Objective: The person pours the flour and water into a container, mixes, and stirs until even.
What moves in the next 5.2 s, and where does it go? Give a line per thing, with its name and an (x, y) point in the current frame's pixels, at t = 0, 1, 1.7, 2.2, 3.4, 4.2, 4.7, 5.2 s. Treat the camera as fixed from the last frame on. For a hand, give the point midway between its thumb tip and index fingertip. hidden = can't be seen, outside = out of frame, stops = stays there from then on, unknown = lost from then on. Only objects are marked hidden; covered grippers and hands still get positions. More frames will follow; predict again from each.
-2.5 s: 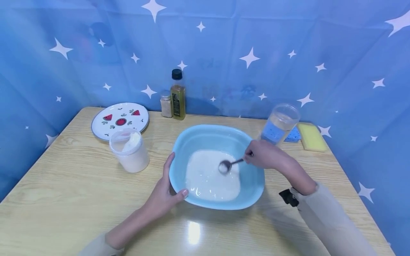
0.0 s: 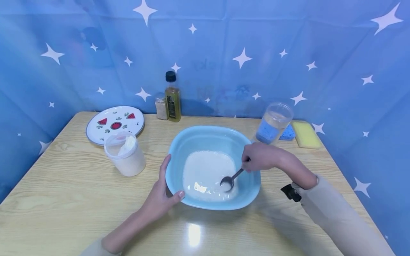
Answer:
dark metal spoon: (236, 176) (237, 166) (229, 182) (212, 158) (213, 185) (210, 184) (218, 158) (240, 161)
right hand: (252, 171) (250, 163) (245, 177) (227, 162) (229, 181) (226, 181) (231, 162) (253, 163)

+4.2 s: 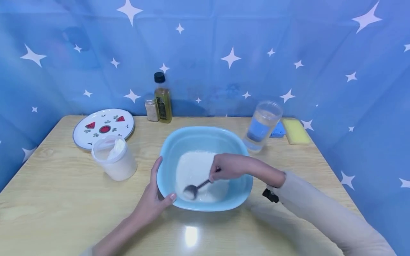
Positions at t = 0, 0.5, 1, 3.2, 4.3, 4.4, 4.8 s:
dark metal spoon: (202, 185) (209, 158) (231, 160) (217, 157) (225, 166) (222, 153) (204, 178)
right hand: (218, 180) (223, 161) (244, 162) (229, 160) (239, 163) (236, 156) (221, 177)

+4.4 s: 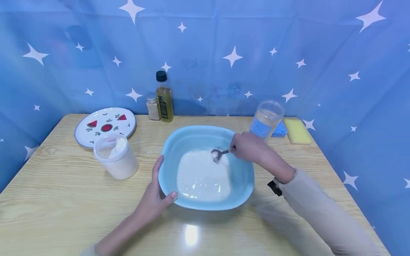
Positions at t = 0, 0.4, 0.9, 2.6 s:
dark metal spoon: (224, 152) (205, 177) (211, 164) hidden
right hand: (238, 156) (222, 176) (225, 162) unknown

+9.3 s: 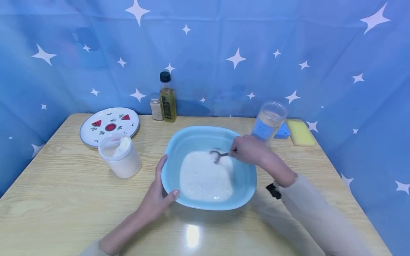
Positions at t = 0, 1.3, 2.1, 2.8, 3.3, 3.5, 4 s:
dark metal spoon: (224, 154) (242, 172) (246, 173) (269, 160) (293, 168) (287, 172) (282, 174)
right hand: (236, 160) (258, 177) (269, 179) (291, 169) (313, 172) (307, 176) (303, 175)

